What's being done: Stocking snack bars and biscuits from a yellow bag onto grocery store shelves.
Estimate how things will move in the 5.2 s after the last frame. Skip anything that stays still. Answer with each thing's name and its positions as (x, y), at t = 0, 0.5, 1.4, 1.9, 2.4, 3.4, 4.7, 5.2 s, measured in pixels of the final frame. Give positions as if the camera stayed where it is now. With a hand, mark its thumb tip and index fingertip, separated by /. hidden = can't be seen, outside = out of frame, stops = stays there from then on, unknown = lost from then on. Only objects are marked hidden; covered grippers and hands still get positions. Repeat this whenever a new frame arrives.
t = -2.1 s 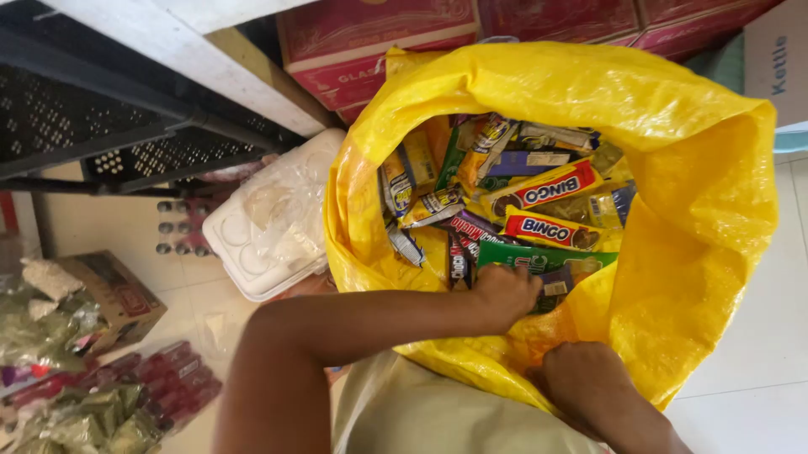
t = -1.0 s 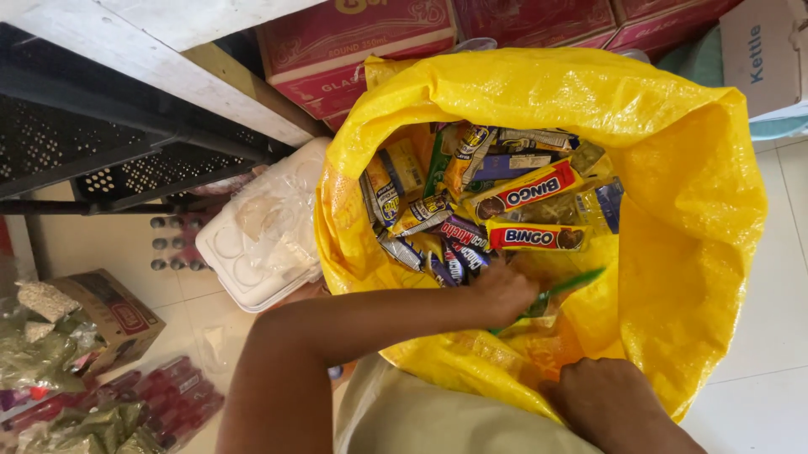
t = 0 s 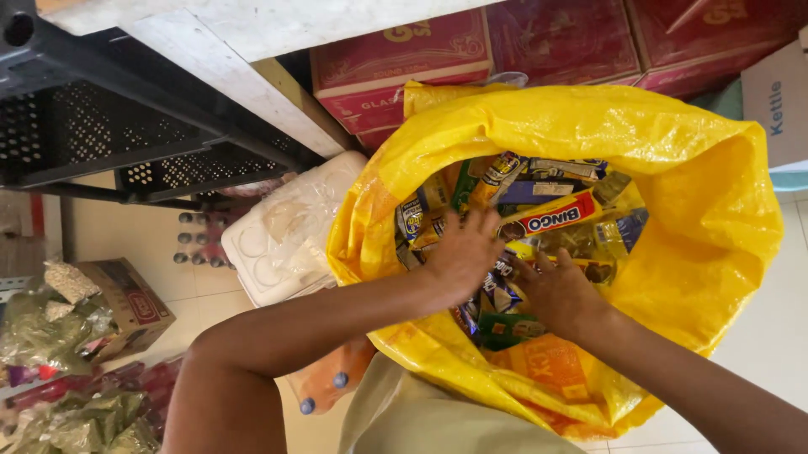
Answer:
yellow and red Bingo biscuit pack: (550, 217) (527, 226) (544, 228) (544, 228) (544, 228) (544, 228) outside outside
yellow and red Bingo biscuit pack: (571, 264) (554, 282) (554, 282) hidden hidden hidden hidden hidden
green onion garlic snack packet: (465, 184) (466, 189) (481, 184) (491, 180) stops
yellow corn chip snack packet: (496, 179) (516, 183) (571, 192) (589, 248) stops
yellow corn chip snack packet: (429, 231) (443, 223) (505, 189) (524, 298) (524, 298) (524, 298) hidden hidden
large yellow woven bag: (555, 252) (555, 252) (560, 232) (558, 243) (542, 243) (492, 265) stops
left hand: (474, 262)/(491, 242) (459, 154)/(463, 136) (466, 252)/(489, 215) (508, 385)/(508, 383) (394, 210)/(408, 173) (475, 229)/(477, 228) outside outside
right hand: (525, 310)/(517, 272) (526, 231)/(505, 199) (555, 138)/(528, 111) (534, 165)/(543, 117) (470, 256)/(446, 240) (618, 375)/(606, 365) outside outside

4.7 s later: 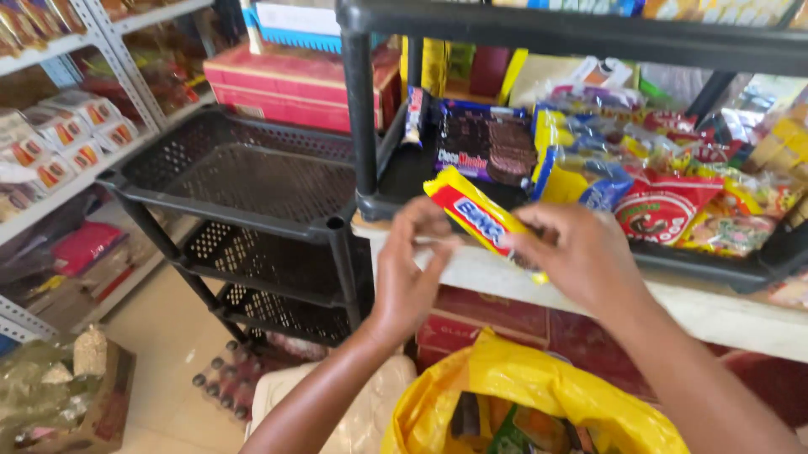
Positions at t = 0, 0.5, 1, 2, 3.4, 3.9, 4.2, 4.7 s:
yellow and red Bingo biscuit pack: (482, 223) (453, 152) (470, 168) hidden hidden hidden (467, 190) (467, 190)
yellow and red Bingo biscuit pack: hidden hidden hidden hidden outside outside (536, 406) (462, 174)
green onion garlic snack packet: (551, 427) (551, 427) (551, 427) (551, 427) (538, 446) outside stops
left hand: (451, 248)/(433, 203) (416, 168)/(399, 112) (424, 149)/(424, 137) (515, 268)/(505, 240) (514, 453)/outside outside (489, 401)/(515, 372) (419, 165)/(429, 158)
right hand: (506, 240)/(515, 222) (469, 155)/(471, 138) (502, 159)/(493, 155) outside/(549, 449) outside outside (582, 412)/(578, 373) (497, 188)/(501, 170)

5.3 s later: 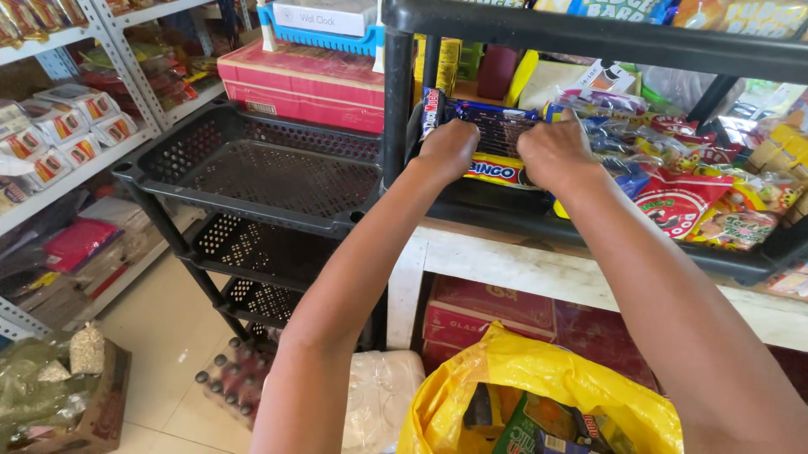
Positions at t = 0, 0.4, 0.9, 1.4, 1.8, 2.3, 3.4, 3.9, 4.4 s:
yellow and red Bingo biscuit pack: (497, 170) (496, 173) (521, 191) hidden hidden hidden hidden hidden hidden
purple Choco Mucho bar: (584, 452) (584, 452) (584, 452) (584, 452) (584, 452) hidden hidden hidden (637, 444)
large yellow woven bag: (540, 404) (540, 404) (540, 404) (540, 404) (540, 404) (540, 404) (718, 417) (709, 426) (535, 400)
left hand: (465, 143)/(468, 145) (462, 148)/(465, 147) (481, 167)/(486, 143) (542, 283)/(522, 268) outside outside (594, 410)/(608, 392) (582, 392)/(585, 382) outside
right hand: (539, 153)/(537, 159) (540, 159)/(540, 170) (552, 177)/(549, 158) (630, 428)/(639, 414) outside outside outside/(639, 399) outside/(643, 410) outside

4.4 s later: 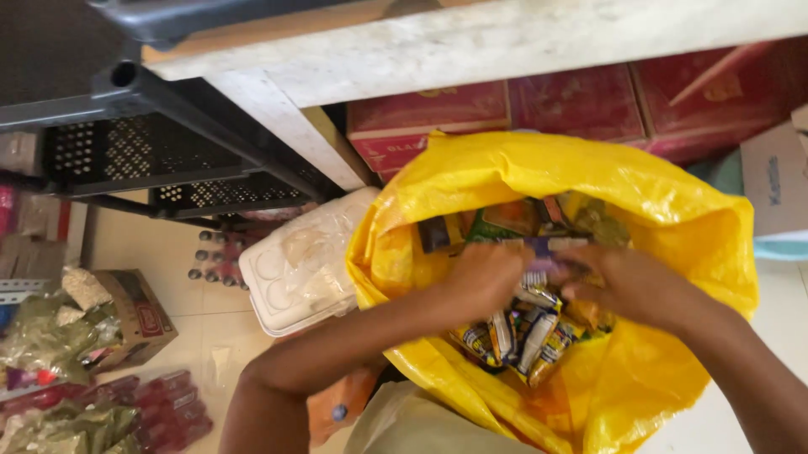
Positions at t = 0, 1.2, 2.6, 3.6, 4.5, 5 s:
purple Choco Mucho bar: (540, 264) outside outside outside outside outside
left hand: (511, 275)/(521, 264) outside outside outside outside outside
right hand: (561, 294)/(558, 259) outside outside outside outside (523, 204)/(547, 183)

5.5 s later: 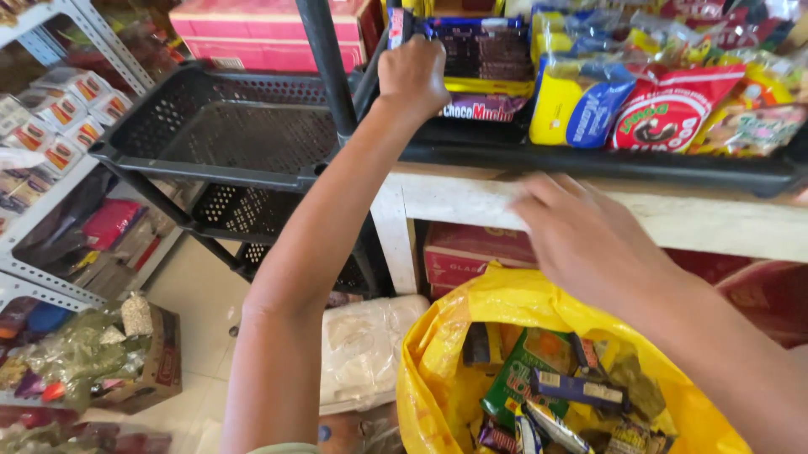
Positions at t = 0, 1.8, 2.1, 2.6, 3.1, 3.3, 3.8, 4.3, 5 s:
purple Choco Mucho bar: (480, 110) hidden hidden hidden (468, 124) (468, 124) (470, 119) (473, 104) (463, 100)
blue Choco Mucho bar: (578, 390) (578, 390) (590, 385) (571, 405) (582, 354) (552, 320) (452, 52) (439, 58) (442, 105)
right hand: (528, 230)/(516, 213) (611, 397)/(609, 393) (614, 394)/(608, 378) (608, 413)/(596, 409) (591, 393)/(576, 362) (555, 355)/(559, 333) (478, 91)/(500, 59) (468, 88)/(482, 61) (468, 116)/(476, 99)

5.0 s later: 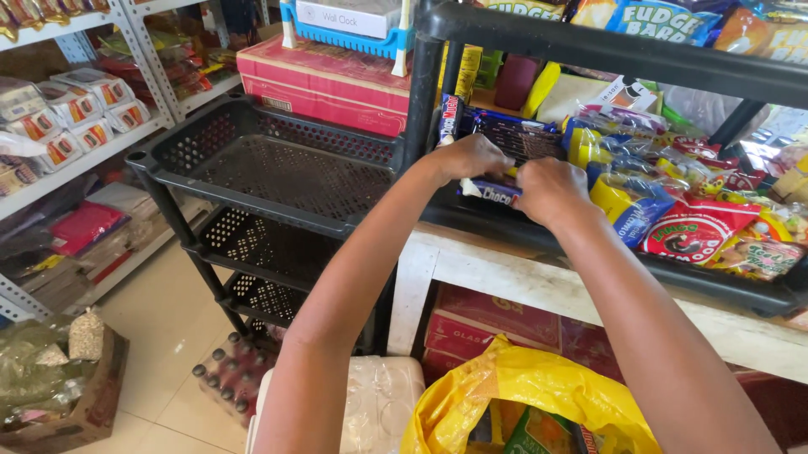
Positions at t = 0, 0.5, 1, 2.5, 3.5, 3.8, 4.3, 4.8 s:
blue Choco Mucho bar: (492, 192) (513, 199) (512, 200) hidden (493, 209) stops
blue Choco Mucho bar: (594, 452) (594, 452) (594, 452) hidden outside outside (559, 293) (491, 192)
large yellow woven bag: (533, 406) (533, 406) (533, 406) (533, 406) outside outside stops
left hand: (509, 164)/(505, 170) (476, 181)/(467, 156) (487, 200)/(473, 153) unknown
right hand: (516, 205)/(524, 193) (535, 192)/(531, 179) (528, 197)/(529, 183) (616, 394)/(622, 383) outside outside (572, 312)/(575, 290) (518, 208)/(512, 193)

